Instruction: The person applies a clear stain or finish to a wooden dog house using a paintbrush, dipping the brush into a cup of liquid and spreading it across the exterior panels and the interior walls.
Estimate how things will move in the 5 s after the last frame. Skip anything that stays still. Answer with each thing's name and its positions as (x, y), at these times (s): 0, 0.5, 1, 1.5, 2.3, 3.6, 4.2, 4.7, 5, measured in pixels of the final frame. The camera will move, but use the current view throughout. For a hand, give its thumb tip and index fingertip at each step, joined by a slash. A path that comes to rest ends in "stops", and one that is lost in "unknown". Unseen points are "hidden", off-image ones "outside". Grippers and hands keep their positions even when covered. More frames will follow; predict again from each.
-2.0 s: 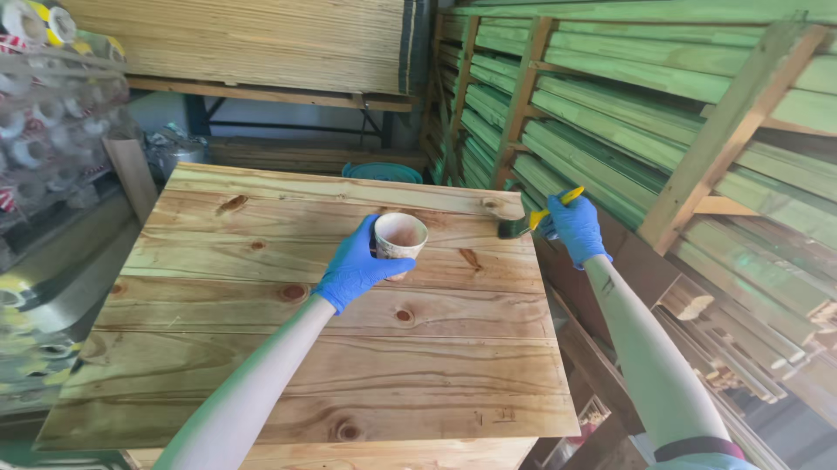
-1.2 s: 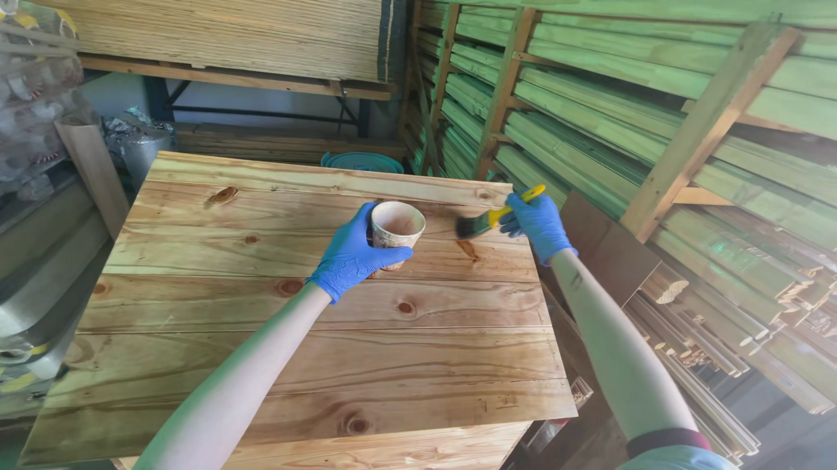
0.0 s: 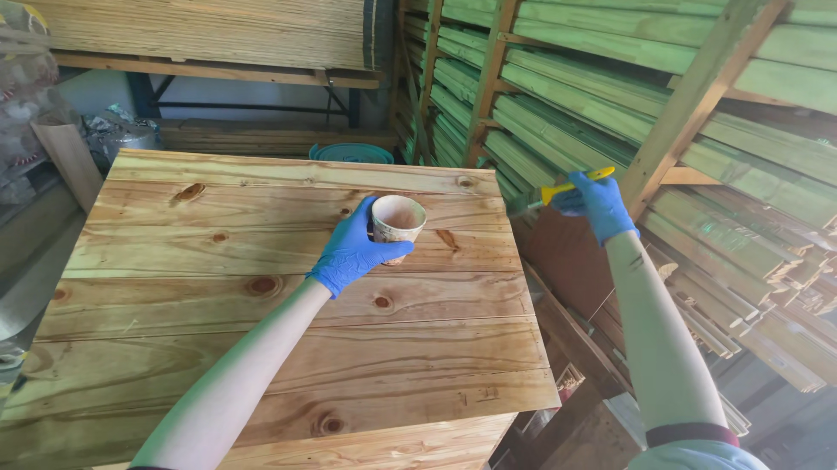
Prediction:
patterned paper cup: (398, 225) (408, 222) (404, 221) (410, 227) (383, 390) outside outside (163, 344) (116, 288)
yellow-handled paintbrush: (552, 192) (472, 189) (551, 184) (516, 195) (526, 333) outside outside (317, 329) (286, 202)
left hand: (411, 248)/(390, 207) (422, 243)/(400, 203) (417, 243)/(397, 204) (424, 250)/(403, 207) (404, 429)/(376, 357) outside outside/(170, 432) (173, 388)/(162, 311) (128, 329)/(121, 263)
right hand: (566, 174)/(565, 183) (489, 169)/(485, 178) (566, 166)/(567, 175) (531, 177)/(534, 184) (576, 344)/(561, 324) outside outside (361, 336)/(346, 321) (324, 198)/(312, 197)

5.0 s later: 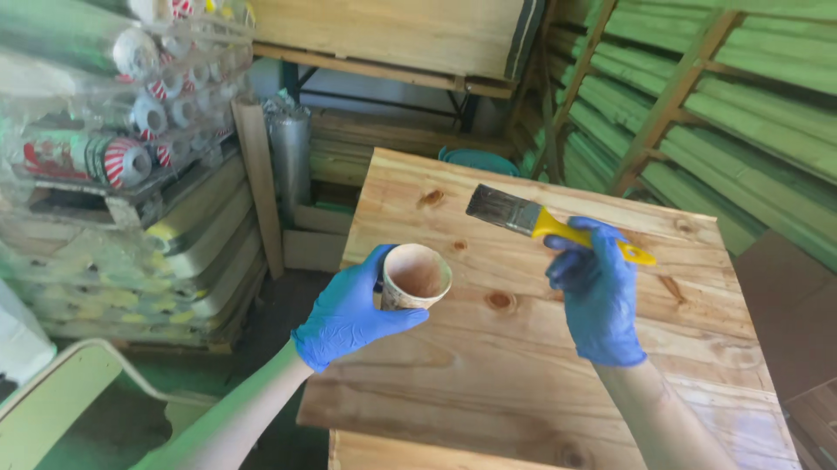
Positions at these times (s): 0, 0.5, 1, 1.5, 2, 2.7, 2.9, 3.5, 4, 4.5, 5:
patterned paper cup: (415, 279) (362, 243) (363, 255) (356, 268) (338, 260) (333, 252) (332, 251) (337, 254) (366, 240) (388, 248) (412, 258)
yellow-handled paintbrush: (551, 227) (462, 175) (463, 176) (442, 168) (445, 170) (445, 175) (455, 180) (447, 176) (546, 185) (490, 186) (593, 196)
left hand: (428, 317)/(412, 257) (370, 270)/(362, 225) (369, 284)/(365, 235) (360, 298)/(357, 242) (344, 288)/(340, 238) (338, 279)/(337, 230) (339, 277)/(335, 230) (344, 282)/(340, 232) (369, 266)/(369, 222) (396, 274)/(388, 231) (426, 290)/(407, 239)
right hand: (599, 232)/(576, 226) (496, 158)/(477, 170) (482, 159)/(478, 166) (462, 151)/(454, 158) (466, 152)/(461, 162) (466, 159)/(461, 167) (474, 163)/(468, 172) (467, 162)/(462, 168) (560, 173)/(555, 183) (501, 169)/(500, 174) (603, 182)/(605, 189)

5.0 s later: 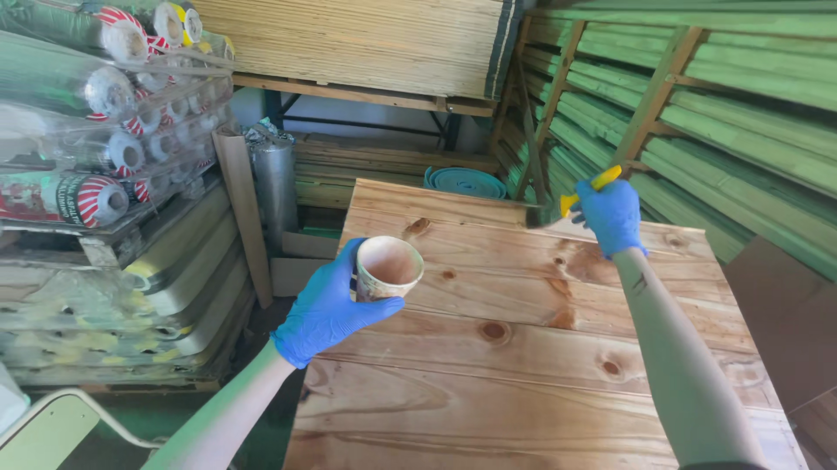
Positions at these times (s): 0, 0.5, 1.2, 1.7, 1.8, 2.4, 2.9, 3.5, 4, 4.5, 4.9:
patterned paper cup: (387, 272) (437, 268) (459, 256) (483, 261) (488, 259) (498, 255) (496, 261) (515, 261) (530, 264) (550, 263) (528, 264)
yellow-handled paintbrush: (569, 201) (494, 191) (633, 214) (564, 195) (566, 199) (594, 198) (626, 201) (575, 191) (637, 201) (609, 188) (560, 183)
left hand: (402, 303)/(382, 253) (457, 294)/(427, 239) (473, 282)/(459, 242) (496, 289)/(478, 248) (502, 286)/(482, 246) (517, 278)/(490, 240) (515, 286)/(485, 246) (534, 285)/(504, 247) (547, 289)/(519, 251) (564, 287)/(539, 248) (546, 289)/(519, 250)
right hand: (578, 186)/(581, 193) (508, 174)/(503, 183) (645, 202)/(648, 206) (586, 182)/(576, 189) (584, 183)/(581, 190) (603, 182)/(605, 189) (637, 187)/(636, 196) (590, 175)/(584, 182) (654, 185)/(656, 189) (621, 172)/(631, 179) (565, 166)/(577, 170)

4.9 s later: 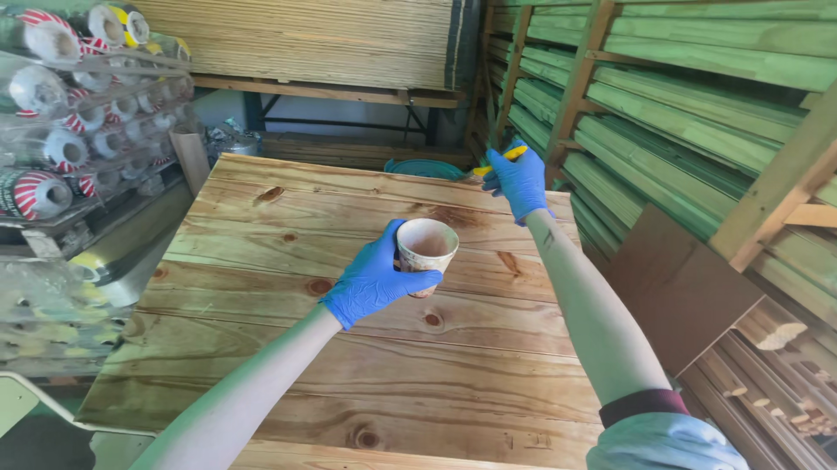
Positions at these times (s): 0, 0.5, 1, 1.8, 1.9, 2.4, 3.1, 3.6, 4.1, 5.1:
patterned paper cup: (426, 252) (411, 253) (413, 253) (412, 278) (415, 306) (416, 445) outside (412, 438) (447, 279) (417, 215)
yellow-handled paintbrush: (487, 168) (567, 178) (562, 178) (552, 194) (537, 224) (490, 434) outside (499, 453) (594, 207) (616, 197)
left hand: (441, 277)/(421, 237) (426, 278)/(405, 239) (427, 279)/(407, 239) (428, 311)/(410, 260) (429, 340)/(411, 284) outside/(416, 398) outside/(390, 454) outside/(414, 397) (463, 315)/(440, 265) (437, 235)/(413, 199)
right hand: (489, 150)/(503, 155) (567, 161)/(577, 164) (564, 161)/(572, 169) (571, 176)/(581, 182) (563, 200)/(567, 207) (511, 427)/(516, 419) outside (517, 442)/(526, 440) (623, 189)/(630, 204) (624, 180)/(629, 189)

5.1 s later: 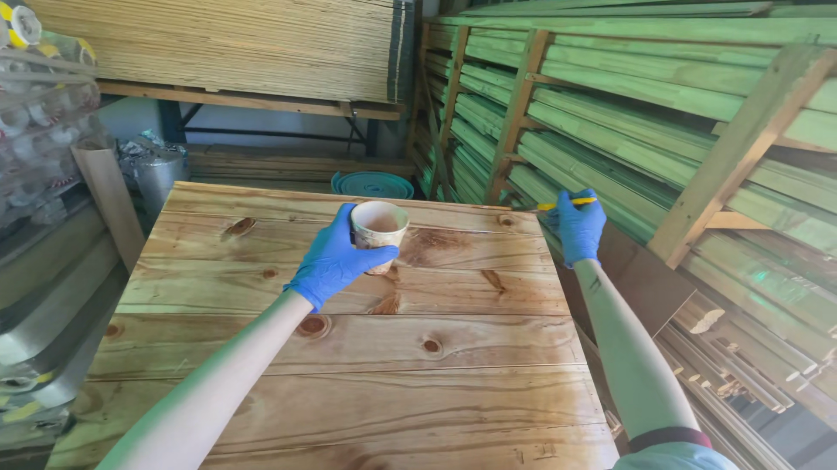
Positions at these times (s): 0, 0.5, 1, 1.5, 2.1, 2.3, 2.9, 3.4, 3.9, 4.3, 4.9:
patterned paper cup: (378, 232) (378, 239) (359, 243) (288, 236) (278, 235) (275, 238) (277, 241) (251, 239) (204, 267) (194, 396) outside
yellow-handled paintbrush: (552, 205) (527, 206) (547, 206) (468, 196) (440, 192) (410, 189) (388, 189) (407, 179) (391, 192) (331, 359) outside
left hand: (400, 251)/(371, 216) (397, 258)/(371, 223) (379, 262)/(351, 227) (306, 257)/(280, 220) (294, 260)/(279, 222) (292, 262)/(277, 224) (291, 265)/(276, 227) (269, 263)/(252, 223) (218, 303)/(207, 250) (182, 445)/(205, 362) outside
right hand: (558, 190)/(563, 198) (533, 192)/(539, 199) (558, 190)/(562, 198) (471, 180)/(475, 190) (444, 174)/(447, 183) (413, 170)/(418, 178) (388, 169)/(398, 178) (412, 158)/(421, 168) (394, 177)/(401, 186) (365, 335)/(371, 358) outside

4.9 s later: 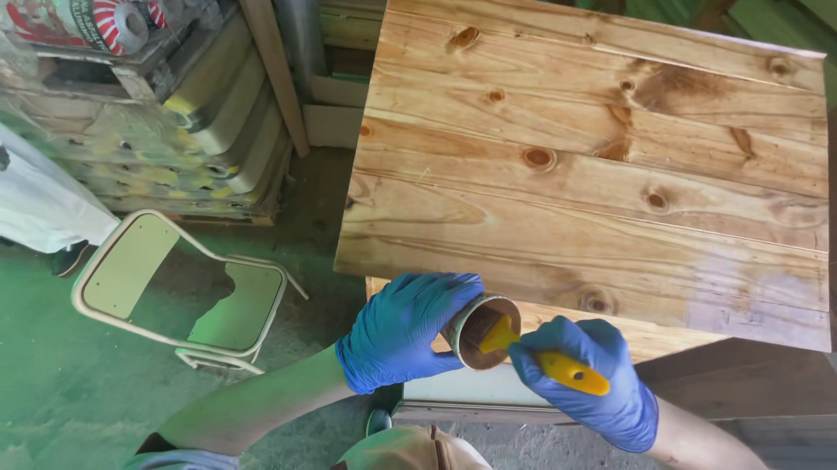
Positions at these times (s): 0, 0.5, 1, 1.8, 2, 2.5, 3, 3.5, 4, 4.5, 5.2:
patterned paper cup: (481, 330) (484, 341) (433, 229) (377, 79) (372, 81) (355, 73) (350, 82) (346, 90) (365, 82) (412, 100) (453, 115)
yellow-handled paintbrush: (515, 343) (528, 355) (528, 249) outside outside outside outside outside outside (636, 13) (630, 14)
left hand: (479, 353)/(480, 294) (482, 359)/(481, 299) (440, 261)/(435, 222) (386, 109)/(379, 56) (382, 110)/(377, 59) (366, 101)/(357, 46) (361, 112)/(353, 62) (357, 118)/(351, 66) (371, 115)/(372, 56) (417, 133)/(421, 77) (459, 150)/(456, 91)
right hand: (520, 337)/(541, 347) (537, 351)/(551, 360) (545, 250)/(549, 254) outside outside outside outside outside outside outside/(644, 14) outside/(642, 7)

